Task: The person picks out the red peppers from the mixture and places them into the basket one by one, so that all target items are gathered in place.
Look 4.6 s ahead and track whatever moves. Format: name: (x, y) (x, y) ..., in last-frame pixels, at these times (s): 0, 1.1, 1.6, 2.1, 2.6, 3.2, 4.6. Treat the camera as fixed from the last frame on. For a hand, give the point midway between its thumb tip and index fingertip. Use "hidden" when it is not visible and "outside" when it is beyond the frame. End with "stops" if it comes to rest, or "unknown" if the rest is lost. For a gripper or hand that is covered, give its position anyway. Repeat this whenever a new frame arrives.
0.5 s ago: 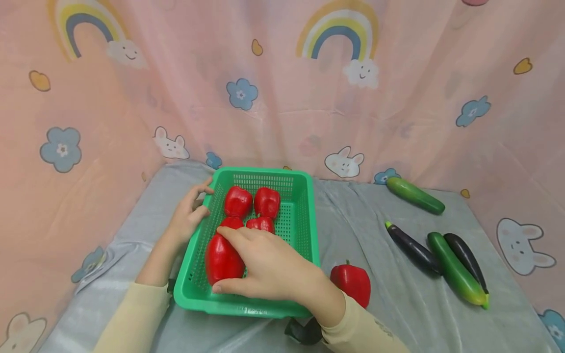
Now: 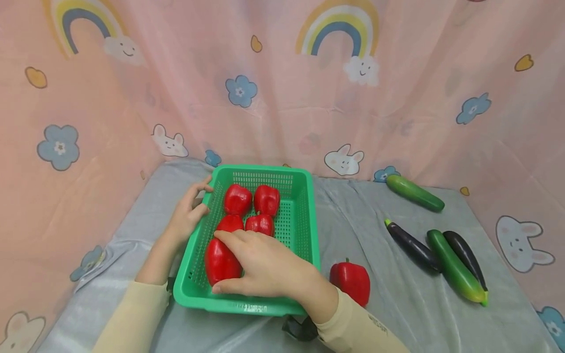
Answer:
red bell pepper: (224, 262) (226, 269) (221, 274) (218, 275) (218, 276) (227, 276) (228, 274)
right hand: (223, 260) (227, 267) (229, 269) (232, 271) (233, 275) (230, 275) (291, 256)

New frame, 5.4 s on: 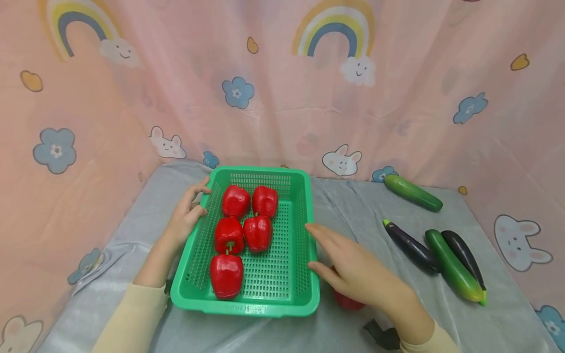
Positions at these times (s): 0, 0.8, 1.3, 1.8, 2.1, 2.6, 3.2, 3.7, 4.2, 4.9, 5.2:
red bell pepper: (350, 292) (350, 292) (350, 292) (348, 287) (349, 284) (349, 276) (350, 265) (353, 254) (351, 250) (339, 247) (333, 246)
right hand: (315, 246) (324, 251) (335, 270) (344, 288) (345, 285) (344, 277) (343, 264) (343, 251) (344, 245) (332, 241) (325, 238)

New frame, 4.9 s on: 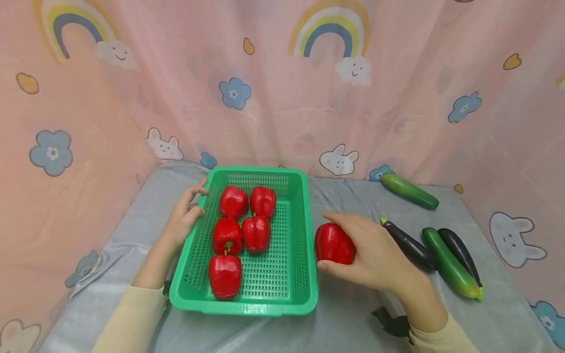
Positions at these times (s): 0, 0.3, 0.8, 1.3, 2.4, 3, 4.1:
red bell pepper: (335, 245) (330, 244) (320, 242) (306, 242) (284, 256) (277, 263) (269, 271)
right hand: (330, 239) (323, 237) (312, 235) (297, 238) (276, 254) (270, 260) (262, 272)

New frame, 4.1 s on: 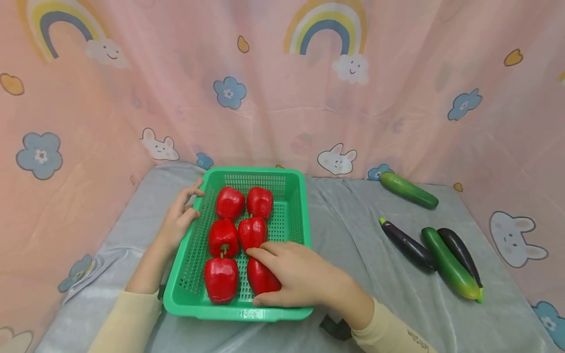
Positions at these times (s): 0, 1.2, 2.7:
red bell pepper: (266, 275) (260, 279) (253, 280)
right hand: (259, 275) (255, 275) (247, 283)

